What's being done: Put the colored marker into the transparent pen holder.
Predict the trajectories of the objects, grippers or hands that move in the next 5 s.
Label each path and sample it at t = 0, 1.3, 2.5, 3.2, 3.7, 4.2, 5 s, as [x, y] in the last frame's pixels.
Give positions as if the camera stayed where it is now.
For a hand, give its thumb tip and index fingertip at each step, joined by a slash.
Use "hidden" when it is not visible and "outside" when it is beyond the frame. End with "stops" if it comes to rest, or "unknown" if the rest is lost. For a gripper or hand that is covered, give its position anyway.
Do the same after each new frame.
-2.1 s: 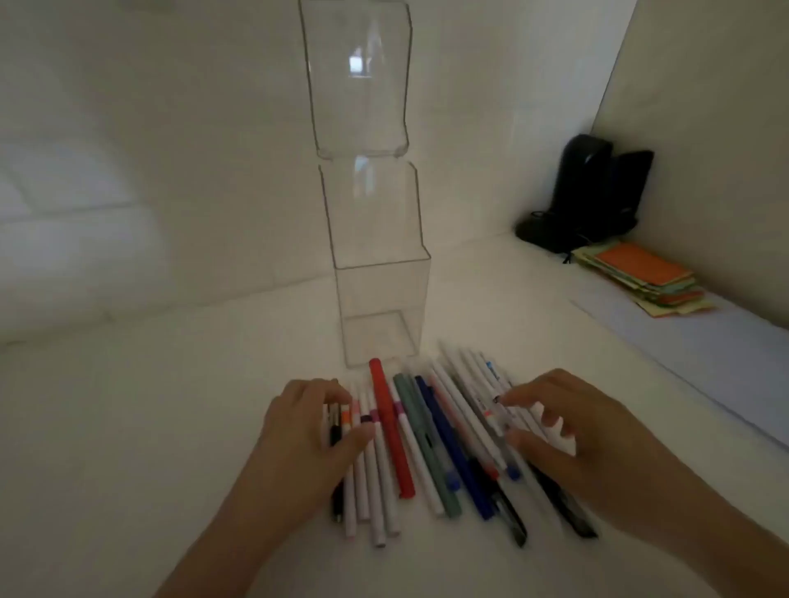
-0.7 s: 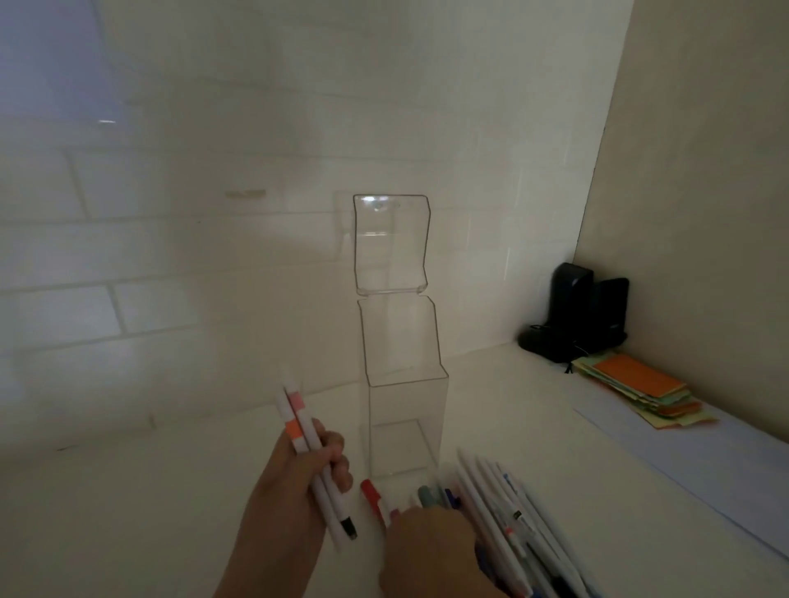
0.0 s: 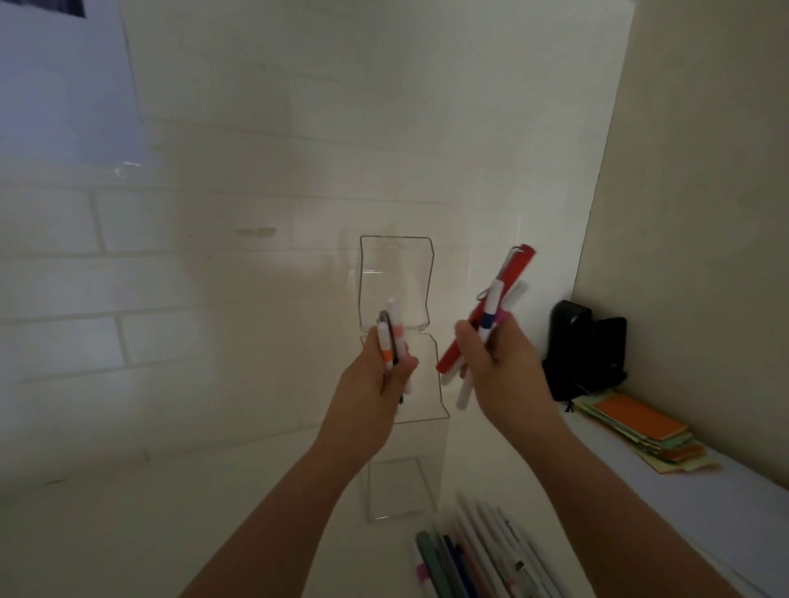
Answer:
bunch of orange- and pink-banded white markers and a black pen: [393, 354] [387, 459] stops
bunch of a red marker and white markers: [486, 314] [435, 415] [413, 438] stops
bunch of a green marker and white pens: [435, 570] [435, 570] outside [409, 562] [397, 556] [453, 591] [341, 409]
bunch of blue and black pens: [459, 570] [459, 570] [459, 570] outside [513, 514] [421, 364] [409, 453]
left hand: [407, 348]/[405, 345] [366, 443]/[372, 434] [462, 581]/[423, 502] [411, 576]/[398, 517] [426, 550]/[403, 561] outside [359, 376]/[364, 382]
right hand: [455, 322]/[456, 328] [435, 384]/[444, 378] [480, 544]/[473, 531] [447, 551]/[452, 548] [475, 460]/[483, 479] [400, 351]/[411, 347] [434, 385]/[425, 384]

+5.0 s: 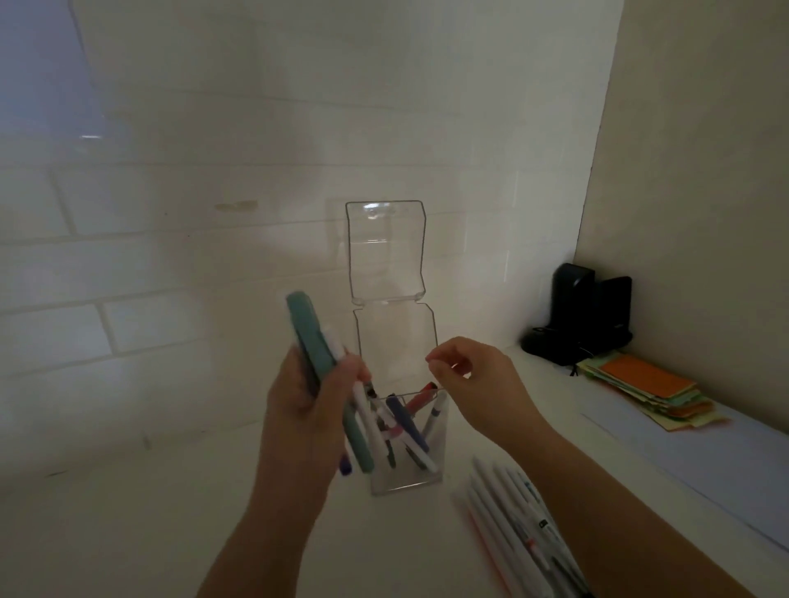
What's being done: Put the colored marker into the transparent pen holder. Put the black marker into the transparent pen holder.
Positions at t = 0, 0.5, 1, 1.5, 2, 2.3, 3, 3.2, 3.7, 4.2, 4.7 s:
bunch of a green marker and white pens: [332, 382] [416, 340] [417, 389] stops
white pen with orange tip: [486, 543] [486, 543] [486, 543] [486, 543] [513, 549] [470, 481] [420, 307] [405, 308] [408, 325] [411, 341] [415, 357]
bunch of black and white pens: [588, 597] [588, 597] [588, 597] [588, 597] outside [605, 567] [547, 474] [533, 374] [433, 339] [415, 357] [403, 395]
small bunch of white pens: hidden hidden hidden [545, 534] [545, 534] [545, 534] [545, 534] [545, 534] [540, 521] [535, 511] [532, 504]
left hand: [350, 347]/[356, 353] [434, 334]/[425, 330] [415, 352]/[417, 309] [522, 546]/[455, 515] [511, 545]/[459, 517] [471, 491]/[469, 496] [432, 329]/[431, 324] [419, 324]/[407, 295] [401, 324]/[402, 311] [424, 374]/[404, 372] [550, 500]/[513, 451]
right hand: [433, 354]/[423, 354] [455, 361]/[441, 363] [473, 380]/[463, 382] [551, 588]/[565, 536] [538, 557]/[583, 576] [557, 514]/[581, 558] [532, 449]/[520, 468] [503, 366]/[486, 372] [412, 332]/[416, 327] [405, 348]/[397, 331] [588, 507]/[586, 505]

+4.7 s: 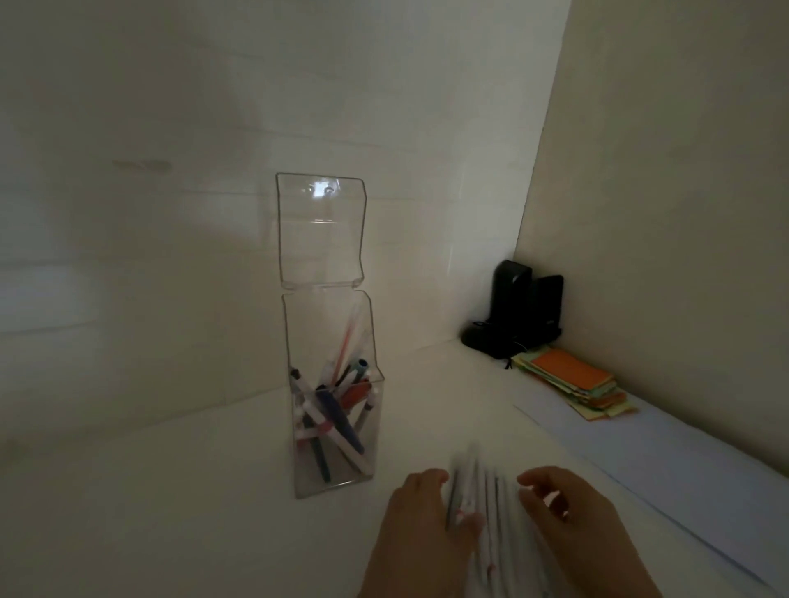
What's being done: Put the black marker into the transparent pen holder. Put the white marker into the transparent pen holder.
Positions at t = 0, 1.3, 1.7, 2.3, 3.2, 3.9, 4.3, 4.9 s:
small bunch of white pens: [462, 499] [377, 412] [313, 276] [317, 362] hidden hidden hidden hidden
bunch of translucent white pens: [518, 536] [551, 490] [444, 286] [354, 349] [328, 353] [334, 370] stops
pair of white pens with blue and red marks: [488, 536] [488, 536] [488, 536] [488, 536] [488, 536] [488, 536] [460, 536] [454, 442]
left hand: [480, 494]/[447, 445] [417, 417]/[408, 433] [324, 270]/[332, 276] [309, 308]/[329, 293] [305, 413]/[297, 379] [418, 497]/[428, 484] [451, 573]/[431, 541] [438, 480]/[428, 476]
right hand: [516, 498]/[514, 497] [509, 481]/[525, 513] [404, 292]/[404, 318] [343, 302]/[349, 296] [310, 316]/[309, 306] [434, 426]/[435, 431] [434, 493]/[468, 520] [429, 445]/[425, 456]

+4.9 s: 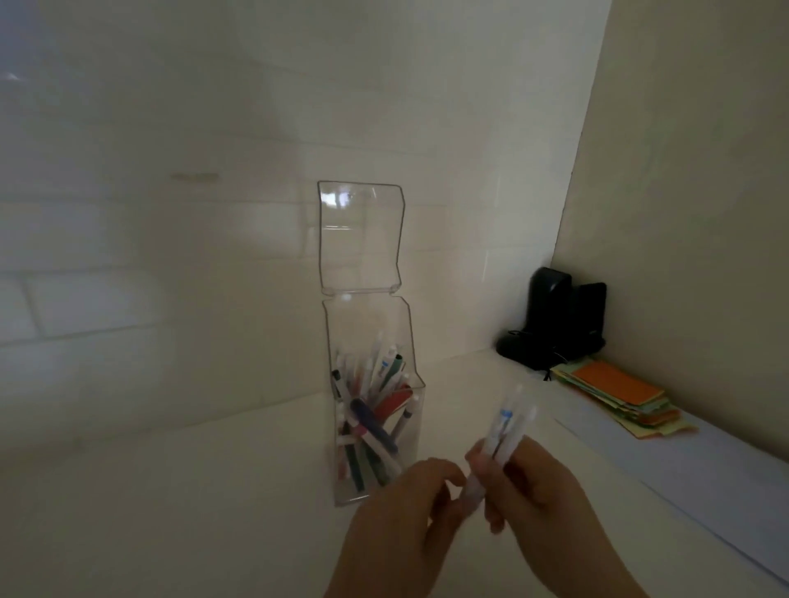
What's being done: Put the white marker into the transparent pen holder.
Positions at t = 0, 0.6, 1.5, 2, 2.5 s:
transparent pen holder with hinged lid: [370, 365] [370, 365] [365, 360] [360, 384] [367, 392]
pair of white pens with blue and red marks: [497, 450] [370, 323] [362, 362] hidden hidden
left hand: [480, 490]/[468, 485] [368, 427]/[378, 389] [331, 262]/[329, 237] [307, 303]/[325, 284] [351, 371]/[327, 328]
right hand: [468, 453]/[465, 464] [370, 295]/[372, 292] [438, 325]/[425, 322] [443, 361]/[427, 359] [408, 369]/[406, 331]

